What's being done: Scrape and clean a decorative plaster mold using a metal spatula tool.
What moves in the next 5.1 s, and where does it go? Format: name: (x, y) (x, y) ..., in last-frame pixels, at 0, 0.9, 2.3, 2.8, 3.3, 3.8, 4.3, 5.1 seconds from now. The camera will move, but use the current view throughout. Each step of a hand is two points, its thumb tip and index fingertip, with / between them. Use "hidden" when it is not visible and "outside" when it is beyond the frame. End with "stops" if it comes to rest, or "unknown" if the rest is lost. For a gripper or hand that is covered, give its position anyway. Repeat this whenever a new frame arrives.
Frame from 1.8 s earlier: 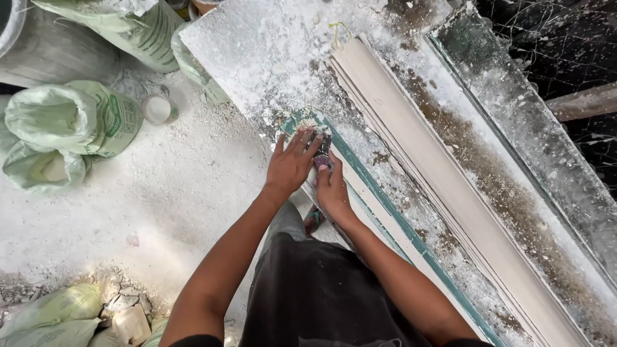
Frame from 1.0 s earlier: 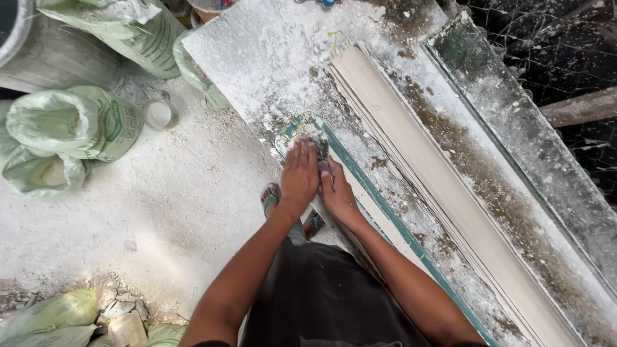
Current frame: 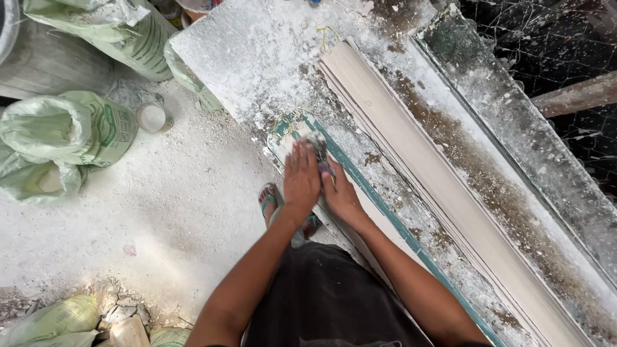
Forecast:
metal spatula with purple handle: (323, 162) (337, 187) (296, 129) (315, 151) (336, 178) (359, 202) (436, 314) outside
left hand: (319, 167)/(308, 145) (340, 201)/(338, 176) (282, 116)/(294, 145) (305, 151)/(314, 168) (324, 177)/(331, 191) (346, 198)/(354, 214) (427, 312)/(428, 319) outside
right hand: (324, 174)/(328, 157) (340, 212)/(343, 203) (333, 212)/(347, 248) (333, 213)/(346, 249) (334, 216)/(347, 254) (339, 222)/(354, 259) (362, 302)/(376, 306) outside

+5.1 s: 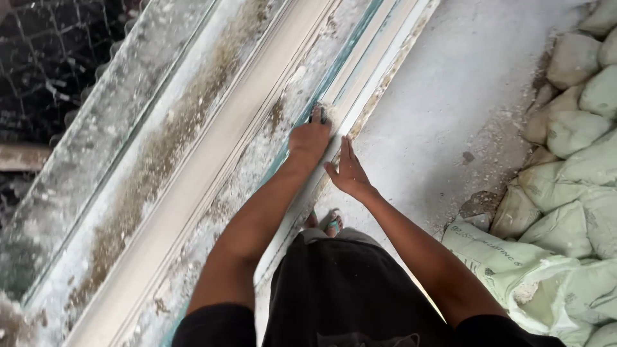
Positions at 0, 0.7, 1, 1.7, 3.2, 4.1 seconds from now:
metal spatula with purple handle: (317, 120) outside outside outside outside (428, 99)
left hand: (322, 132)/(325, 126) (402, 4)/(407, 1) outside outside outside (455, 95)/(441, 106)
right hand: (326, 165)/(347, 137) (416, 40)/(425, 19) (455, 1)/outside outside outside (438, 85)/(430, 96)

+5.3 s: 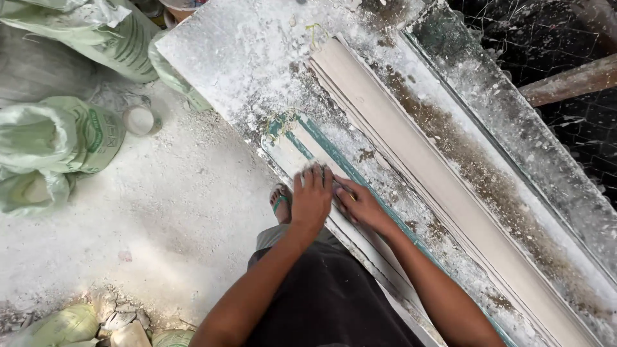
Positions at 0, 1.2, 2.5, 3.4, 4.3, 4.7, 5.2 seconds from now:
metal spatula with purple handle: (328, 183) (321, 175) (327, 193) (254, 165) (269, 179) (317, 228) (316, 231)
left hand: (327, 187)/(322, 166) (323, 183)/(313, 162) (333, 201)/(316, 180) (238, 169)/(266, 175) (256, 178)/(284, 189) (309, 225)/(324, 235) (309, 227)/(329, 240)
right hand: (338, 191)/(333, 178) (328, 184)/(322, 173) (333, 218)/(333, 202) (321, 238)/(340, 238) (318, 251)/(338, 255) (322, 264)/(341, 287) (332, 308)/(347, 321)

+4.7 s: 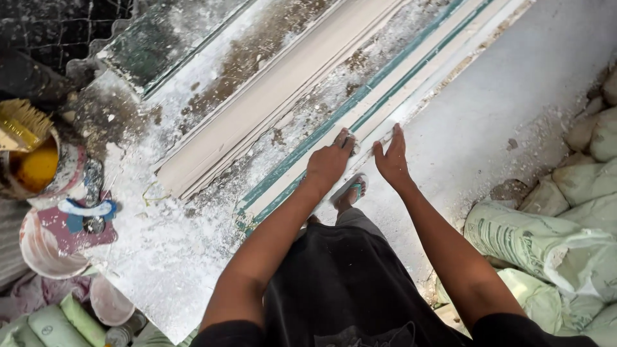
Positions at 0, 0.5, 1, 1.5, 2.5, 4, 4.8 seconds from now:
metal spatula with purple handle: (342, 149) (345, 150) (378, 133) (404, 99) (418, 67) outside outside
left hand: (339, 158)/(348, 142) (341, 158)/(354, 138) (376, 138)/(385, 120) (409, 104)/(413, 91) (414, 73)/(426, 60) (513, 4)/outside outside
right hand: (376, 144)/(397, 124) (416, 133)/(428, 118) (435, 105)/(453, 92) (440, 99)/(456, 87) (479, 103)/(473, 103) (569, 35)/(554, 37) outside

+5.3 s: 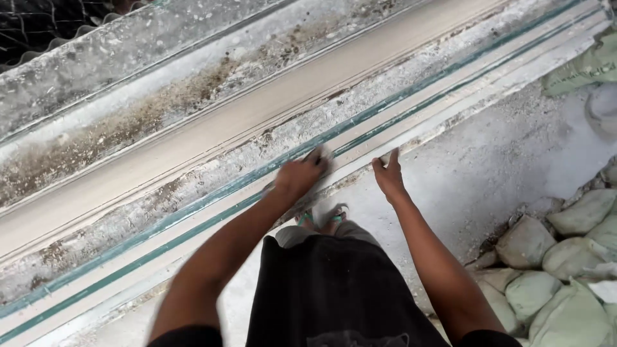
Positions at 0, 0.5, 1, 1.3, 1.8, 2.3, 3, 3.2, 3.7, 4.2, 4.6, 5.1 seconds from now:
metal spatula with purple handle: (316, 163) (351, 149) (377, 152) (421, 126) (446, 105) (431, 124) (455, 113) (484, 101) (523, 70) (558, 62) (516, 100) (567, 68)
left hand: (309, 173)/(323, 162) (346, 157)/(351, 152) (380, 162)/(387, 150) (425, 135)/(421, 124) (442, 112)/(456, 100) (425, 135)/(435, 122) (456, 124)/(466, 111) (473, 115)/(484, 103) (524, 75)/(523, 71) (556, 74)/(563, 63) (515, 109)/(527, 92) (564, 79)/(575, 61)
right hand: (374, 161)/(396, 150) (379, 175)/(388, 165) (454, 190)/(450, 184) (492, 153)/(482, 148) (493, 103)/(487, 111) (489, 104)/(481, 118) (492, 112)/(487, 120) (493, 113)/(487, 120) (525, 117)/(513, 123) (589, 98)/(573, 101) (609, 55)/(604, 52) (600, 50)/(592, 54)

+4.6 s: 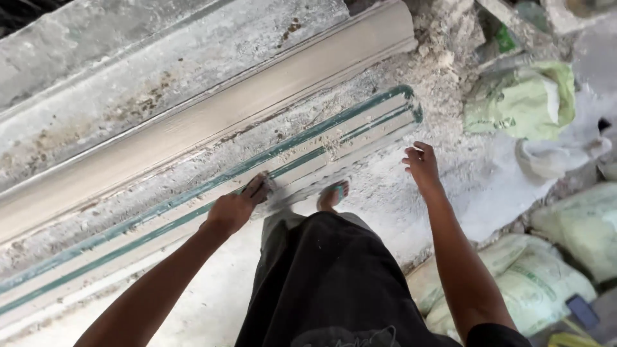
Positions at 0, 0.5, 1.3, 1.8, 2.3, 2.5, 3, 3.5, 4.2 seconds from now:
metal spatula with purple handle: (254, 193) (329, 165) (382, 145) (266, 221) outside outside outside outside outside
left hand: (248, 203)/(272, 185) (322, 176)/(339, 159) (384, 153)/(384, 144) (266, 238)/(261, 214) outside outside outside outside outside
right hand: (409, 150)/(415, 143) (404, 142)/(404, 142) (417, 172)/(414, 165) (336, 173)/(341, 185) (200, 283)/(203, 279) outside outside outside outside

